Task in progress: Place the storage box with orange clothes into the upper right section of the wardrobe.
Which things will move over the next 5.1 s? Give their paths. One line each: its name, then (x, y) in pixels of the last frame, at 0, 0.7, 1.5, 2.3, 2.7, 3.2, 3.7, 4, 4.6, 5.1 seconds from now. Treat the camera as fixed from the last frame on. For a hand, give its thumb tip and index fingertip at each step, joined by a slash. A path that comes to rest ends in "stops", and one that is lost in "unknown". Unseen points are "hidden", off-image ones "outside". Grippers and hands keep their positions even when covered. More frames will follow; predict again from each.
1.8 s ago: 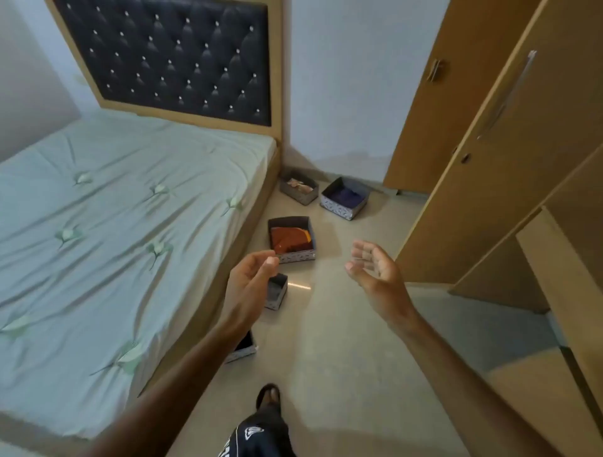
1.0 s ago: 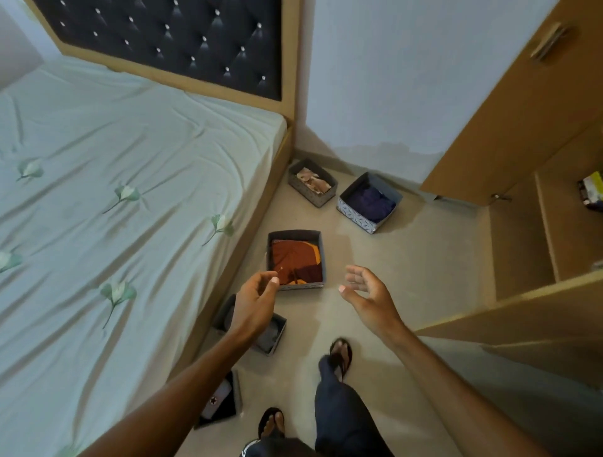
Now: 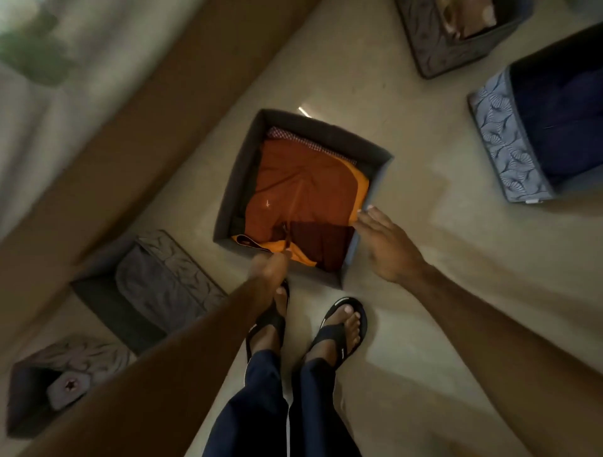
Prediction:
gray storage box with orange clothes: (301, 196) (331, 171) (336, 177) (375, 234) hidden hidden hidden hidden hidden hidden
left hand: (284, 254)/(282, 267) (291, 231)/(273, 224) (293, 224)/(278, 206) (329, 256)/(313, 223) unknown
right hand: (377, 249)/(358, 220) (376, 234)/(398, 207) (405, 220)/(415, 197) (481, 288)/(468, 255) unknown

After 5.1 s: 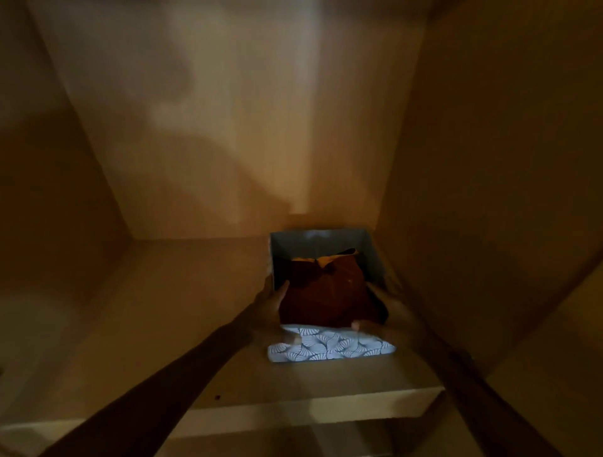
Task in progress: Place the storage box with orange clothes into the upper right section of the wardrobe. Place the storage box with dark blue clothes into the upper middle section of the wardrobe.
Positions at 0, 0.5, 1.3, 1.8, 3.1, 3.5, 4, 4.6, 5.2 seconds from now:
gray storage box with orange clothes: (328, 296) (337, 274) (341, 256) (343, 253) hidden hidden hidden hidden hidden
left hand: (301, 342)/(288, 280) (304, 327)/(297, 279) (326, 308)/(315, 254) (323, 300)/(308, 251) unknown
right hand: (350, 326)/(366, 278) (369, 329)/(372, 280) (361, 280)/(372, 250) (361, 276)/(374, 252) outside unknown

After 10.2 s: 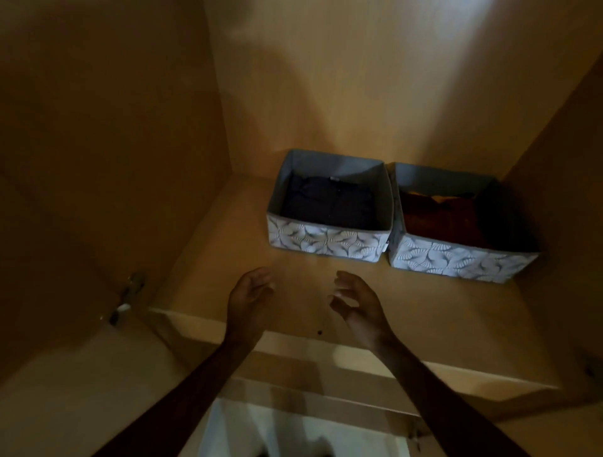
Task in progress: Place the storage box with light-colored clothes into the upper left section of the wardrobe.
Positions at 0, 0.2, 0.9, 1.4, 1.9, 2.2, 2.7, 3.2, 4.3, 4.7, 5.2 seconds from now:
left hand: (270, 287)/(268, 271) (254, 349)/(255, 336) outside unknown
right hand: (328, 300)/(336, 274) (308, 346)/(307, 321) outside unknown

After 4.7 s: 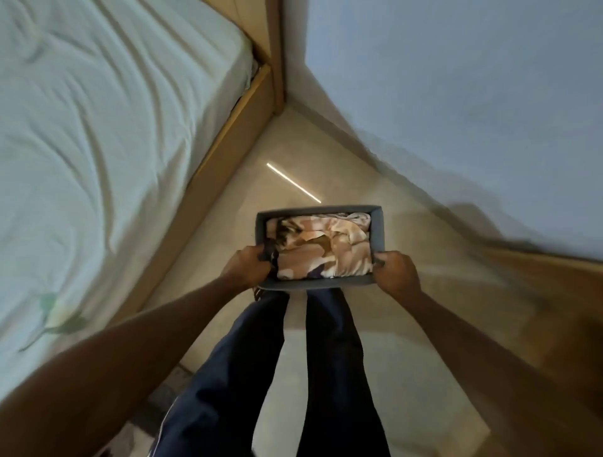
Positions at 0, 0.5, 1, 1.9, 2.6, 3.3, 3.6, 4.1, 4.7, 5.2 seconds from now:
narrow storage box with beige patterned clothes: (320, 247) (437, 416) outside hidden hidden hidden hidden hidden hidden hidden
left hand: (267, 265)/(270, 261) (333, 431)/(355, 391) outside unknown
right hand: (378, 267)/(374, 269) outside outside unknown

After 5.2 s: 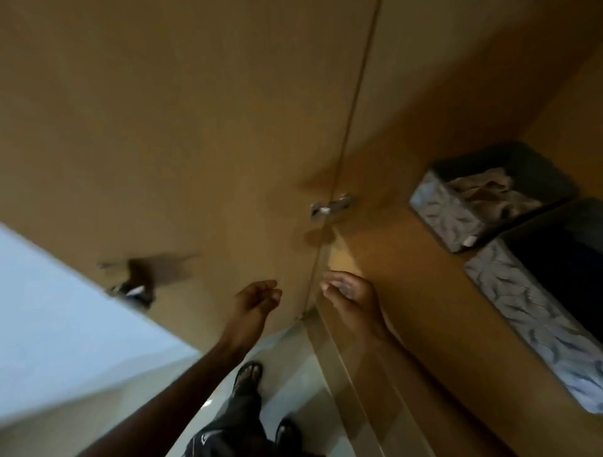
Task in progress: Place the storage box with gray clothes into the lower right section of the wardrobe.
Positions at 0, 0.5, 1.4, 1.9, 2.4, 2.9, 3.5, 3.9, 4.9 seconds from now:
left hand: (276, 297)/(278, 284) outside unknown
right hand: (324, 286)/(322, 277) (121, 423)/(119, 414) unknown

